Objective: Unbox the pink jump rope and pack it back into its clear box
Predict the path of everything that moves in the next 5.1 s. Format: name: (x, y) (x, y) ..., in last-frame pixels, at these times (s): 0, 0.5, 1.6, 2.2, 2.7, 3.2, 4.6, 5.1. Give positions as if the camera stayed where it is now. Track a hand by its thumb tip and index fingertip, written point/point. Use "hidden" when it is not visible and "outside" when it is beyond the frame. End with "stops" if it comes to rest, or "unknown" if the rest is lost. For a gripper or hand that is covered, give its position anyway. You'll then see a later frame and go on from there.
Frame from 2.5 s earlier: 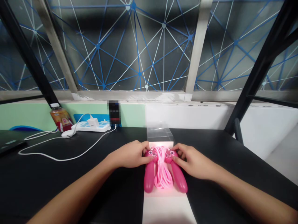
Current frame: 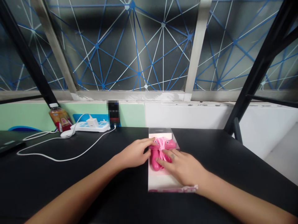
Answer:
pink jump rope: (163, 153) (164, 153) (160, 143) (159, 139) stops
pink and white cardboard insert: (165, 174) (165, 175) (162, 159) (160, 151) stops
clear plastic box: (162, 138) (162, 138) (160, 140) (160, 144) stops
left hand: (150, 150)/(158, 146) (150, 150)/(159, 147) (151, 146)/(156, 148) (147, 156)/(154, 147) (145, 158)/(153, 150) (149, 154)/(152, 151) (151, 155)/(152, 151) (150, 154)/(154, 149)
right hand: (170, 165)/(159, 160) outside/(156, 201) (172, 161)/(166, 145) (175, 157)/(170, 148) (177, 161)/(170, 149) (174, 158)/(170, 159) (173, 155)/(167, 150) (173, 155)/(169, 154)

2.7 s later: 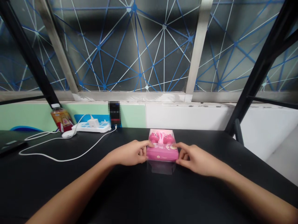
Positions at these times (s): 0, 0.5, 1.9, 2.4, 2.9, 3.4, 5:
pink jump rope: (162, 139) (161, 138) (161, 139) (161, 138) (162, 141) (159, 140) (169, 177)
pink and white cardboard insert: (162, 152) (161, 150) (162, 152) (161, 150) (163, 154) (161, 153) (169, 206)
clear plastic box: (162, 145) (161, 144) (161, 145) (161, 144) (163, 148) (160, 147) (161, 136)
left hand: (147, 158)/(155, 150) (151, 154)/(154, 151) (153, 155)/(154, 151) (152, 154)/(156, 149) (152, 156)/(157, 151) (149, 153)/(155, 150) (153, 138)/(155, 138)
right hand: (179, 161)/(171, 149) (175, 158)/(171, 159) (174, 155)/(169, 150) (175, 155)/(170, 154) (177, 159)/(170, 155) (173, 152)/(167, 150) outside

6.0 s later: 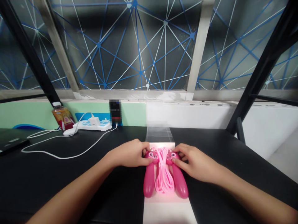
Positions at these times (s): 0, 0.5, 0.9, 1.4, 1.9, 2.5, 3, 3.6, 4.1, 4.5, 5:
pink jump rope: (164, 170) (163, 171) (163, 171) (166, 170) (165, 163) (165, 158) (167, 153) (163, 143) (162, 140) (163, 137) (162, 137)
pink and white cardboard insert: (167, 200) (167, 200) (167, 200) (167, 200) (168, 189) (169, 180) (167, 175) (164, 159) (165, 154) (163, 150) (164, 150)
clear plastic box: (159, 134) (159, 134) (159, 134) (159, 134) (161, 134) (162, 135) (164, 137) (164, 140) (163, 142) stops
left hand: (154, 161)/(149, 157) (152, 163)/(149, 157) (154, 162)/(154, 155) (159, 158)/(159, 154) (150, 142)/(153, 135) (151, 148)/(157, 144) (152, 149)/(160, 145) (153, 150)/(160, 147) (156, 167)/(159, 147) (151, 154)/(155, 145) (150, 155)/(155, 148)
right hand: (173, 159)/(173, 158) (173, 164)/(172, 157) (172, 161)/(170, 155) (167, 193)/(155, 179) (168, 184)/(156, 172) (168, 173)/(157, 164) outside/(160, 214) (176, 195)/(161, 173) (176, 154)/(172, 140) (178, 156)/(174, 148) (180, 158)/(174, 147)

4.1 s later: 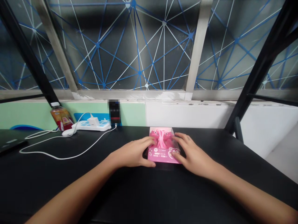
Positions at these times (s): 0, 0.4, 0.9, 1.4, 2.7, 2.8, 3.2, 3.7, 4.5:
left hand: (154, 166)/(158, 146) (150, 154)/(154, 144) (149, 154)/(154, 148) (151, 153)/(153, 148) (153, 151)/(153, 147) (154, 151)/(155, 147) (151, 153)/(154, 148) (151, 151)/(154, 148) (147, 151)/(154, 147)
right hand: (175, 153)/(171, 139) (176, 155)/(173, 147) (178, 157)/(173, 146) (176, 157)/(172, 159) (175, 153)/(168, 149) stops

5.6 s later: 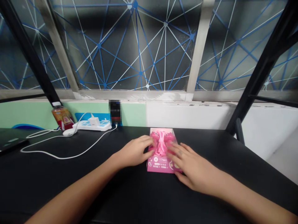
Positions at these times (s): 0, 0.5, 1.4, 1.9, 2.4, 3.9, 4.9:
pink jump rope: (162, 143) (163, 144) (163, 168) (162, 169) (163, 169) (164, 164) (165, 154)
pink and white cardboard insert: (163, 160) (164, 161) (165, 195) (165, 195) (165, 195) (166, 188) (168, 175)
clear plastic box: (163, 142) (164, 141) (161, 134) (161, 134) (161, 134) (162, 135) (164, 138)
left hand: (154, 151)/(156, 149) (153, 145)/(157, 143) (152, 144)/(152, 142) (154, 159)/(148, 155) (152, 162)/(151, 155) (151, 142)/(155, 134) (152, 149)/(160, 146)
right hand: (178, 172)/(166, 156) (178, 187)/(165, 188) (176, 161)/(172, 151) (174, 159)/(170, 154) (175, 162)/(169, 153) (169, 182)/(156, 173) (170, 171)/(161, 164)

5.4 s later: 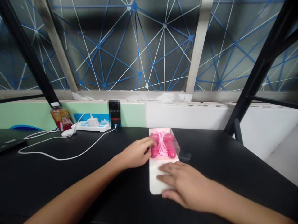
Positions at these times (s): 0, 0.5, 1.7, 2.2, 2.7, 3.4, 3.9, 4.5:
pink jump rope: (162, 144) (161, 143) (160, 140) stops
pink and white cardboard insert: (164, 162) (163, 158) (162, 152) stops
left hand: (151, 151)/(157, 151) (153, 148)/(155, 152) (149, 154)/(151, 151) (150, 154)/(152, 151) (150, 153)/(151, 152) (153, 156)/(152, 152) (153, 154)/(154, 149) (150, 153)/(156, 147)
right hand: (164, 197)/(157, 181) (175, 162)/(168, 149) (175, 157)/(172, 149) (174, 157)/(169, 157) (171, 170)/(166, 160) (173, 154)/(168, 151) (173, 156)/(168, 154) (174, 159)/(166, 155)

